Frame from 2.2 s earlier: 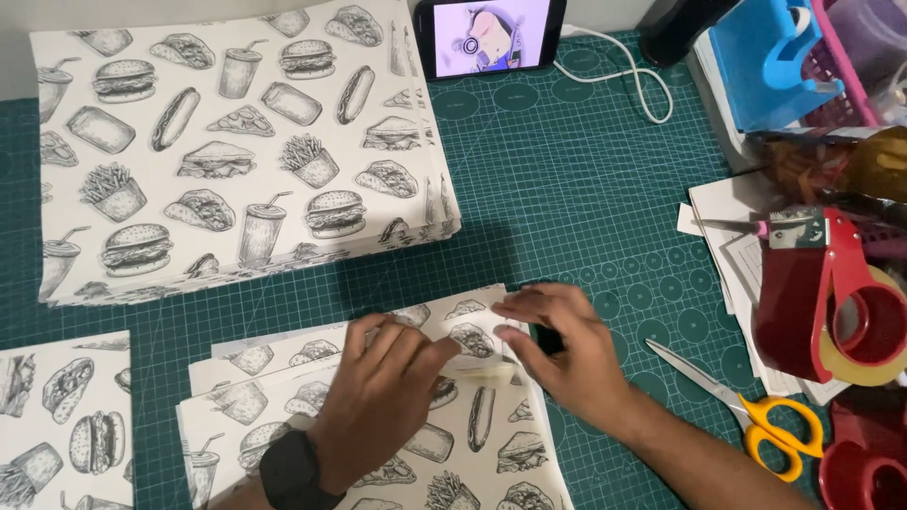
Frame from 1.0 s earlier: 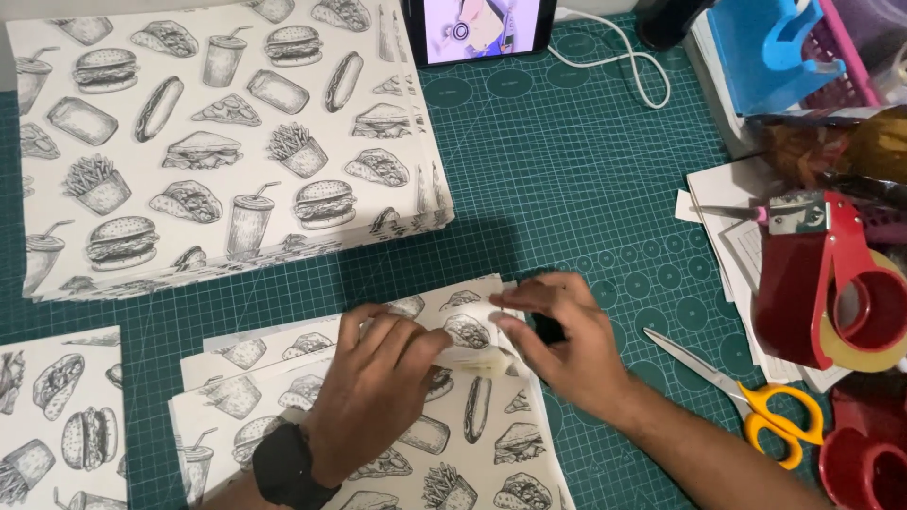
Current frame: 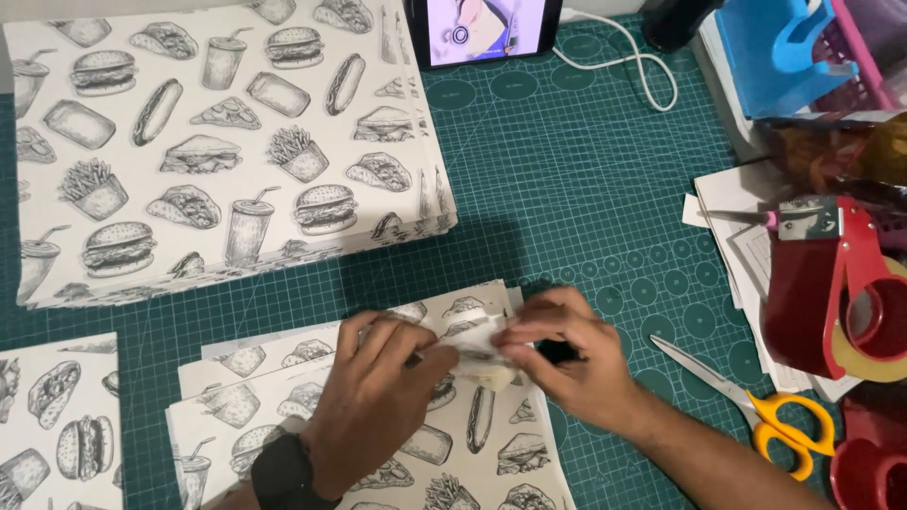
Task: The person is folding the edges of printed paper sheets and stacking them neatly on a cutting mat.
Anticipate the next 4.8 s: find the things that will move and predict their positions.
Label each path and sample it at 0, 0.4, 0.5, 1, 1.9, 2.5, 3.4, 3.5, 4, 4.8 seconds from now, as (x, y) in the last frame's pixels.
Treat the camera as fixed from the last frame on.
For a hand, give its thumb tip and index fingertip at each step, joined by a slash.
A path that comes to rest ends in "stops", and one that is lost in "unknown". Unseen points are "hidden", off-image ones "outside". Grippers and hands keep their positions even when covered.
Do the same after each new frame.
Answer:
left hand: (445, 361)/(454, 352) (432, 356)/(450, 354) (437, 357)/(452, 349) (436, 360)/(445, 362) (430, 356)/(445, 358) (438, 354)/(444, 345) (427, 362)/(448, 365) (426, 364)/(443, 362) (436, 359)/(449, 359) (449, 357)/(446, 359)
right hand: (509, 346)/(509, 324) (500, 339)/(510, 309) (500, 345)/(507, 314) (499, 340)/(508, 305) (513, 341)/(514, 317) (503, 337)/(505, 305) (492, 342)/(497, 307) (491, 343)/(497, 309) (496, 353)/(504, 308) (494, 364)/(515, 320)

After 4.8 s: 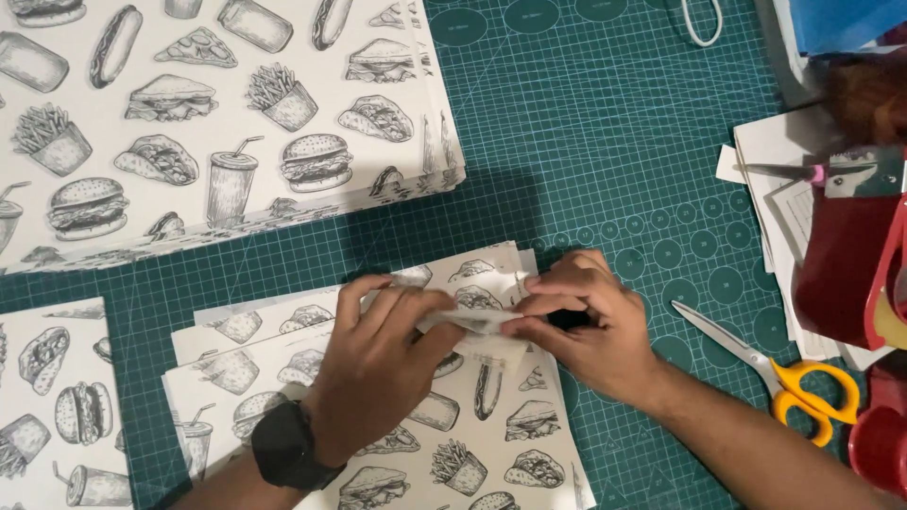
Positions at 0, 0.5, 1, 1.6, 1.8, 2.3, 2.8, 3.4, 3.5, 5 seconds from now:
left hand: (458, 326)/(455, 329) (451, 322)/(459, 325) (445, 322)/(453, 333) (440, 324)/(457, 329) (447, 331)/(457, 327) (450, 331)/(458, 323) (441, 324)/(454, 330) stops
right hand: (506, 334)/(531, 289) (502, 317)/(516, 279) (506, 313)/(514, 275) (503, 311)/(510, 274) (522, 310)/(522, 289) (513, 316)/(519, 284) (507, 306)/(509, 273) (518, 311)/(519, 279) (506, 311)/(508, 276) (504, 308)/(505, 283)

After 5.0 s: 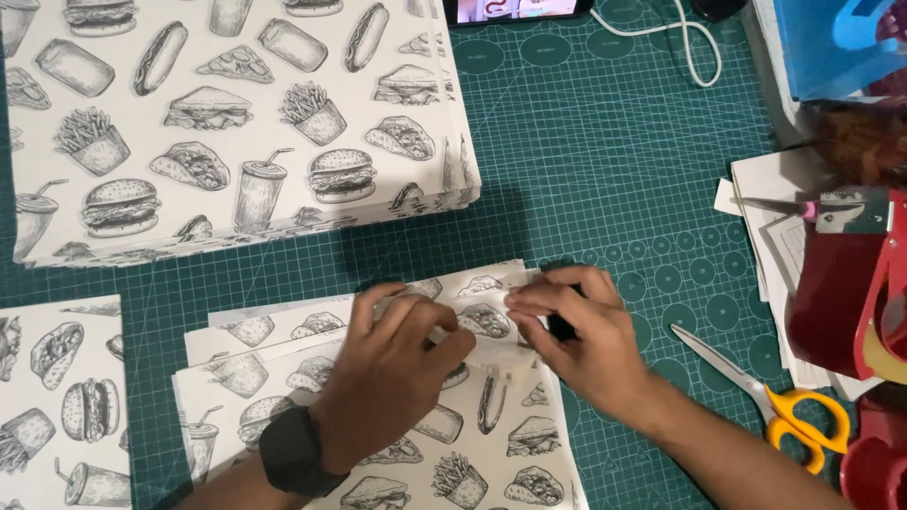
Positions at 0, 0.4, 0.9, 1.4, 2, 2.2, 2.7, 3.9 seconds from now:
right hand: (511, 322)/(514, 298) (508, 324)/(512, 289) (512, 321)/(517, 283) (516, 346)/(524, 323) (511, 325)/(518, 289) (518, 331)/(522, 302) (520, 329)/(526, 296) (515, 321)/(525, 283)

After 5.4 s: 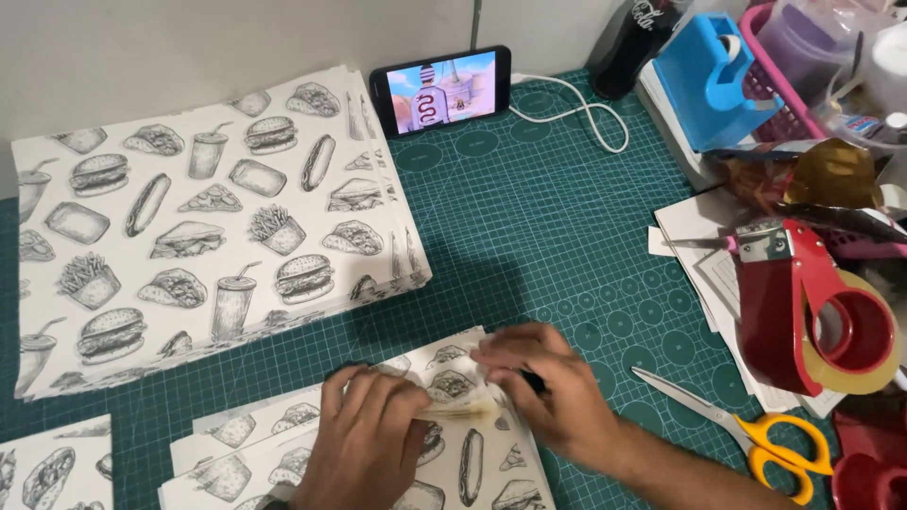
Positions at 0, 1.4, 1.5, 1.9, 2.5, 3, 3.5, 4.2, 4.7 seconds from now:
stack of food-print paper sheets: (405, 489) (407, 457) (411, 476) (407, 497) stops

